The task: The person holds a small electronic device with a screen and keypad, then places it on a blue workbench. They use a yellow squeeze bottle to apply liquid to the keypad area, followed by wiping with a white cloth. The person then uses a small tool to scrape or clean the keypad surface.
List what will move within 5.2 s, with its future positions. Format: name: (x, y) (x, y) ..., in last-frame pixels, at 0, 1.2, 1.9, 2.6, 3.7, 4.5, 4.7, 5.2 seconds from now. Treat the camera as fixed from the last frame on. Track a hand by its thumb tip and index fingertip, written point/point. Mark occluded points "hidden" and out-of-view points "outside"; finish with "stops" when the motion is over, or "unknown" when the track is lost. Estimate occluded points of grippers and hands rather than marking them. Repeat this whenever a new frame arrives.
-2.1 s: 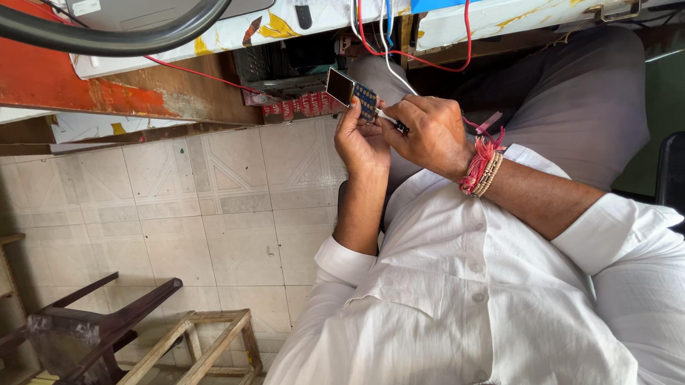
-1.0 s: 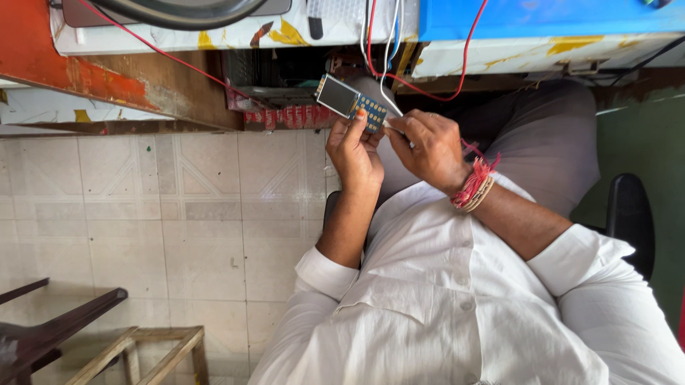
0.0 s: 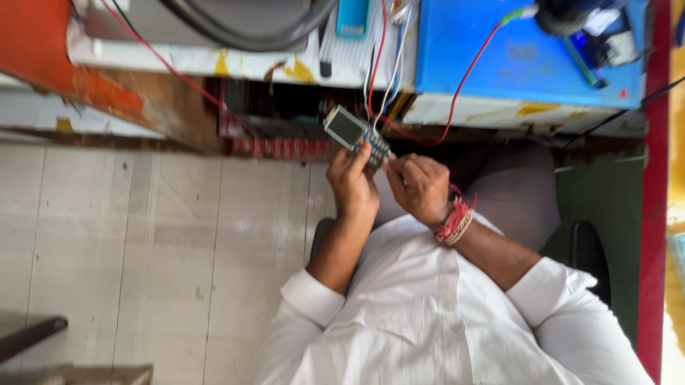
blue phone circuit board with screen: (358, 136) (359, 137) (358, 136) (364, 136) (366, 138) (374, 138) stops
white charging cable: (391, 164) (391, 165) (391, 164) (396, 163) (401, 174) (404, 185) stops
left hand: (364, 147)/(363, 144) (368, 145)/(366, 153) (367, 146)/(366, 152) (372, 147)/(371, 150) (371, 148)/(371, 148) (380, 148)/(380, 146) stops
right hand: (385, 166)/(395, 170) (384, 166)/(392, 164) (383, 166)/(392, 164) (389, 166)/(398, 164) (388, 173)/(399, 164) (432, 179)/(441, 165) (447, 313)/(469, 288) outside

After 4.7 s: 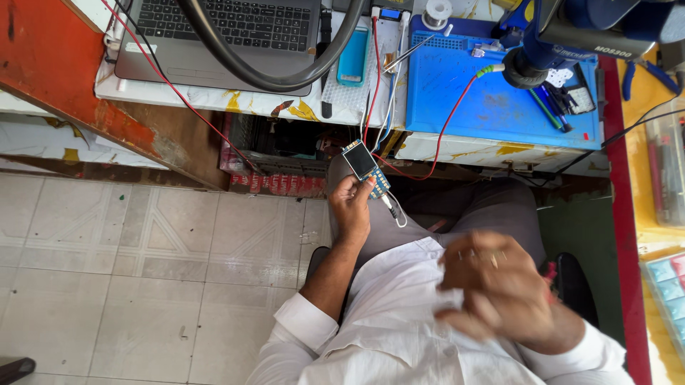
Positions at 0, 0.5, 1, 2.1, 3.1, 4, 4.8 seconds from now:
right hand: (436, 319)/(455, 295) outside/(491, 376) (430, 257)/(435, 234) (443, 218)/(445, 213) stops

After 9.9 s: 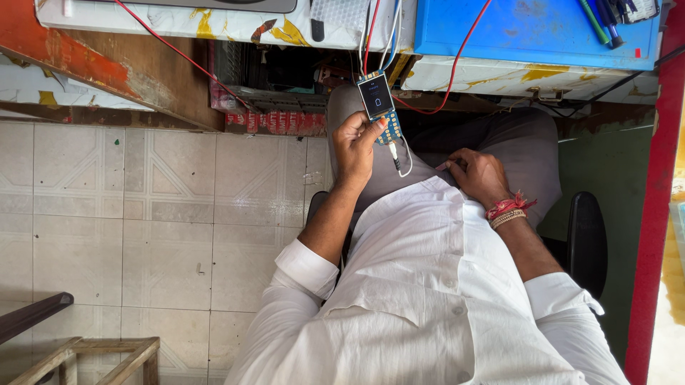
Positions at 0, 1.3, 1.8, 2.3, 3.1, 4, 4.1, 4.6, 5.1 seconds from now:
blue phone circuit board with screen: (379, 107) (382, 105) (382, 106) (382, 106) (375, 99) (375, 103) (376, 103) (375, 102) (366, 100)
left hand: (383, 120)/(385, 119) (386, 118)/(388, 116) (386, 119)/(388, 117) (386, 117)/(387, 118) (380, 110)/(382, 110) (380, 116)/(381, 112) (380, 115)/(382, 111) (379, 116)/(380, 116) (372, 113)/(373, 109)
right hand: (448, 163)/(452, 158) (454, 164)/(452, 158) (455, 164)/(452, 158) (455, 163)/(452, 157) (451, 159)/(452, 154) (456, 165)/(456, 161) (456, 165)/(456, 160) (453, 166)/(454, 161) (417, 150)/(430, 139)

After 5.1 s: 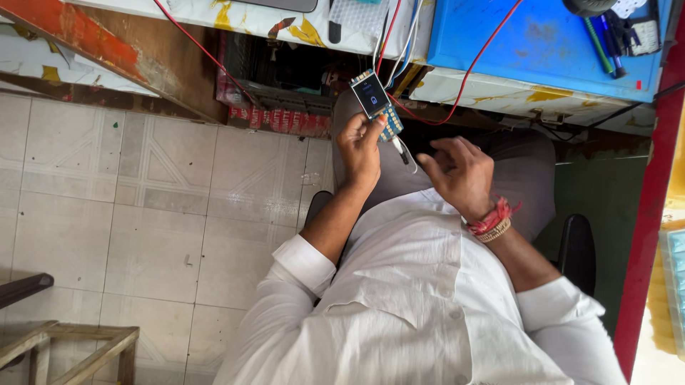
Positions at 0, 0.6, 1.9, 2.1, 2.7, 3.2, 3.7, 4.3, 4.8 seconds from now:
blue phone circuit board with screen: (376, 104) (365, 104) (352, 105) (354, 105) (370, 111) (378, 113) (374, 126) (372, 132) (386, 134)
white charging cable: (401, 153) (390, 145) (387, 167) (411, 152) (405, 100) stops
black phone battery with orange stripe: hidden hidden hidden hidden hidden hidden (379, 129) (380, 136) (397, 141)
left hand: (380, 117)/(382, 114) (371, 114)/(374, 120) (353, 113)/(359, 112) (356, 114)/(362, 117) (374, 124)/(376, 124) (381, 127)/(382, 127) (382, 145)/(386, 141) (383, 147)/(384, 145) (397, 152)/(401, 147)
right hand: (422, 157)/(436, 147) (386, 140)/(394, 133) (380, 169)/(385, 164) (379, 195)/(383, 189) (397, 150)/(396, 143) (398, 150)/(399, 146) (393, 153)/(407, 152) (392, 162)/(406, 159) (398, 186)/(420, 150)

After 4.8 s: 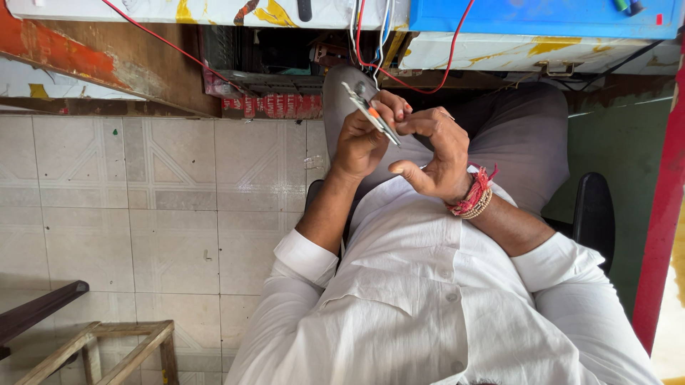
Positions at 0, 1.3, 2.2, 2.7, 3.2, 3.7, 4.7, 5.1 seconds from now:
blue phone circuit board with screen: (370, 113) (389, 108) (398, 120) (401, 121) (403, 122) (409, 124) (416, 128) (417, 128)
black phone battery with orange stripe: (382, 120) (416, 119) hidden hidden hidden hidden hidden hidden
left hand: (385, 132)/(389, 126) (390, 132)/(406, 93) (376, 121)/(420, 104) (381, 125)/(423, 110) (383, 128)/(423, 113) (391, 121)/(429, 116) (406, 128)/(428, 117) (409, 133)/(431, 113)
right hand: (386, 170)/(406, 129) (409, 131)/(431, 108) (510, 45)/(515, 39) (435, 108)/(434, 92) (436, 108)/(437, 95) (436, 103)/(440, 97) (423, 109)/(432, 95) (423, 111)/(434, 99)

